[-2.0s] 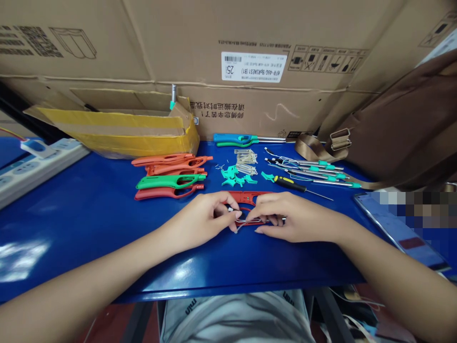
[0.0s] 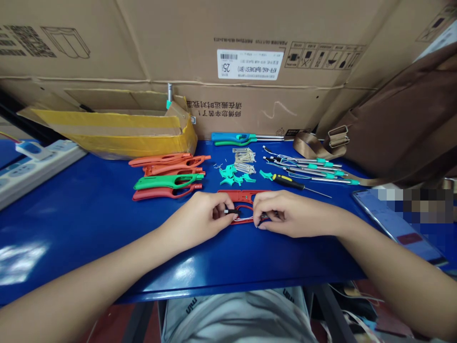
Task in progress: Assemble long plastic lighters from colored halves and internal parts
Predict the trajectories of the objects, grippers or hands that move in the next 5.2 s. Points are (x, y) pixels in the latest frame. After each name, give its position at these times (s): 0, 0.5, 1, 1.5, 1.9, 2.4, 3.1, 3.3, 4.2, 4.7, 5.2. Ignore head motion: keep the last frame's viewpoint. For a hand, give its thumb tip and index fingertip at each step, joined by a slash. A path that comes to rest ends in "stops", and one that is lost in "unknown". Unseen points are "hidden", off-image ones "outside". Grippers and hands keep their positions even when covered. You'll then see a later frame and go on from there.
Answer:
teal plastic trigger: hidden hidden hidden hidden hidden hidden (248, 178) (248, 178) (244, 197) (244, 208) (245, 212)
left hand: (237, 215)/(234, 217) (241, 217)/(236, 218) (240, 212)/(235, 215) (237, 217)/(235, 217) (236, 216)/(233, 215) (230, 212)/(234, 212) (231, 215)/(235, 214) (237, 224)/(236, 215) (239, 208)/(238, 199) (234, 210)/(239, 205) (227, 211)/(235, 214)
right hand: (265, 225)/(258, 231) (264, 224)/(258, 228) (262, 222)/(258, 225) (262, 218)/(259, 222) (262, 219)/(259, 224) (259, 218)/(259, 223) (265, 187)/(253, 181) (257, 182)/(253, 180) (259, 201)/(257, 203) (255, 211)/(258, 215) (258, 215)/(260, 221)

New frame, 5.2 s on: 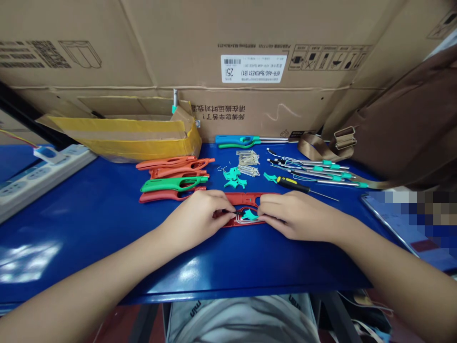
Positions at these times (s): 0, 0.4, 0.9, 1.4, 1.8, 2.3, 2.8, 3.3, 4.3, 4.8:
left hand: (231, 214)/(239, 217) (235, 215)/(239, 219) (236, 218)/(242, 223) (232, 227)/(243, 220) (235, 224)/(243, 220) (235, 225)/(238, 221) (236, 224)/(239, 223) (234, 225)/(236, 225) (234, 223)/(242, 222) (236, 221)/(249, 224)
right hand: (262, 218)/(264, 224) (260, 220)/(263, 226) (259, 220)/(261, 226) (259, 218)/(263, 225) (259, 218)/(261, 224) (258, 218)/(262, 225) (259, 219)/(263, 227) (257, 226)/(251, 227) (256, 215)/(262, 215) (258, 214)/(263, 217)

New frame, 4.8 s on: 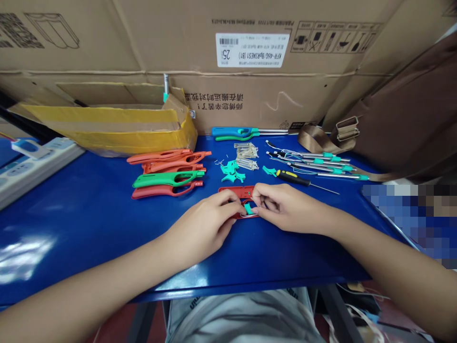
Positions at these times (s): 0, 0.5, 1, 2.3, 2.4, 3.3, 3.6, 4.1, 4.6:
red lighter shell half: (241, 213) (241, 215) (242, 225) (240, 222) (241, 222) (244, 222) (247, 218) stops
metal nozzle tube with igniter and wires: (254, 215) (253, 218) (257, 226) (260, 224) (269, 222) (279, 220) (281, 219) (282, 219) hidden
teal plastic trigger: (248, 209) (248, 211) (248, 220) (250, 217) (256, 215) stops
clear plastic fuel tank: hidden hidden hidden hidden hidden (253, 181) (254, 180) (251, 178) (245, 204)
left hand: (234, 217)/(248, 219) (237, 219)/(247, 222) (242, 229)/(246, 234) (232, 191)/(231, 188) (239, 204)/(236, 200) (243, 229)/(243, 220) (243, 223)/(245, 215) (240, 204)/(248, 189) (247, 208)/(254, 206)
right hand: (257, 209)/(262, 211) (256, 217)/(256, 216) (267, 228)/(256, 229) (254, 219)/(250, 211) (254, 200)/(249, 194) (262, 181)/(265, 182) (265, 179)/(266, 182) (259, 182)/(262, 180) (256, 203)/(253, 201)

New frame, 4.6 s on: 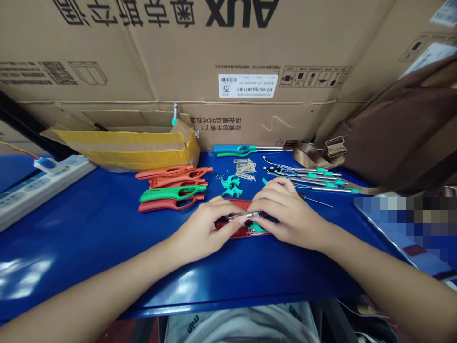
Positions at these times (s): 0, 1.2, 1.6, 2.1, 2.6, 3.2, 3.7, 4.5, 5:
clear plastic fuel tank: (244, 217) (237, 219) (236, 218) (235, 218) (235, 219) (236, 221) (236, 222) stops
left hand: (246, 220)/(253, 219) (240, 223)/(241, 224) (239, 222)/(240, 222) (239, 222)/(241, 221) (239, 224)/(240, 222) (240, 225)/(245, 224) (240, 225)/(246, 227) (242, 225)/(248, 226) (243, 226)/(251, 225)
right hand: (254, 216)/(251, 214) (250, 225)/(255, 223) (249, 223)/(256, 223) (250, 225)/(257, 223) (251, 224)/(257, 223) (251, 226)/(258, 226) stops

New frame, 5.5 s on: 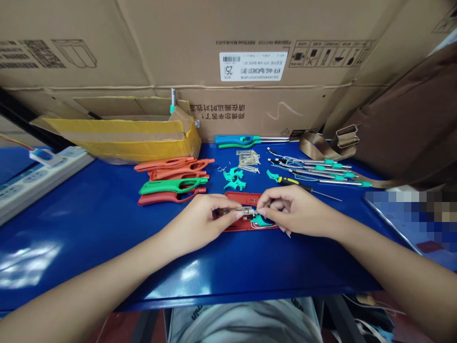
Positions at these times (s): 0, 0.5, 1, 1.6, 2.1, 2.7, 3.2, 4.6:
clear plastic fuel tank: (239, 212) (240, 211) (239, 211) (240, 212) (242, 214) (241, 215) (234, 220) (237, 220)
left hand: (242, 214)/(250, 214) (242, 213)/(250, 213) (243, 212)/(249, 215) (245, 213)/(247, 223) (246, 213)/(240, 230) (244, 215)/(238, 231) (234, 225)/(240, 222) (239, 223)/(243, 225)
right hand: (257, 212)/(259, 215) (260, 209)/(255, 218) (258, 207)/(255, 217) (258, 211)/(255, 215) (258, 211)/(254, 212) (261, 212)/(257, 216) (257, 224)/(249, 214) (252, 228)/(250, 218)

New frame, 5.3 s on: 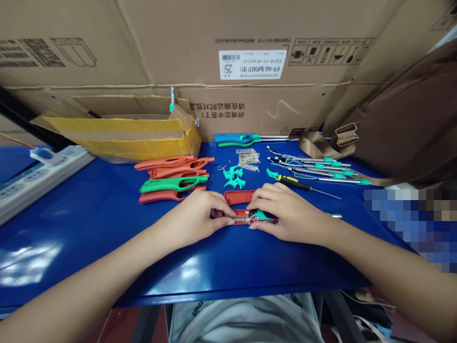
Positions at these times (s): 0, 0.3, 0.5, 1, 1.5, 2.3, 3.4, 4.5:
left hand: (233, 220)/(241, 221) (233, 221)/(242, 222) (231, 221)/(239, 222) (224, 212)/(229, 211) (232, 215)/(236, 217) (233, 218)/(240, 211) (243, 222)/(253, 219) (242, 214)/(248, 211)
right hand: (251, 226)/(249, 215) (251, 227)/(248, 216) (251, 228)/(246, 215) (251, 214)/(247, 210) (252, 210)/(251, 211) (264, 208)/(265, 213) (269, 216)/(263, 221) (271, 204)/(270, 206)

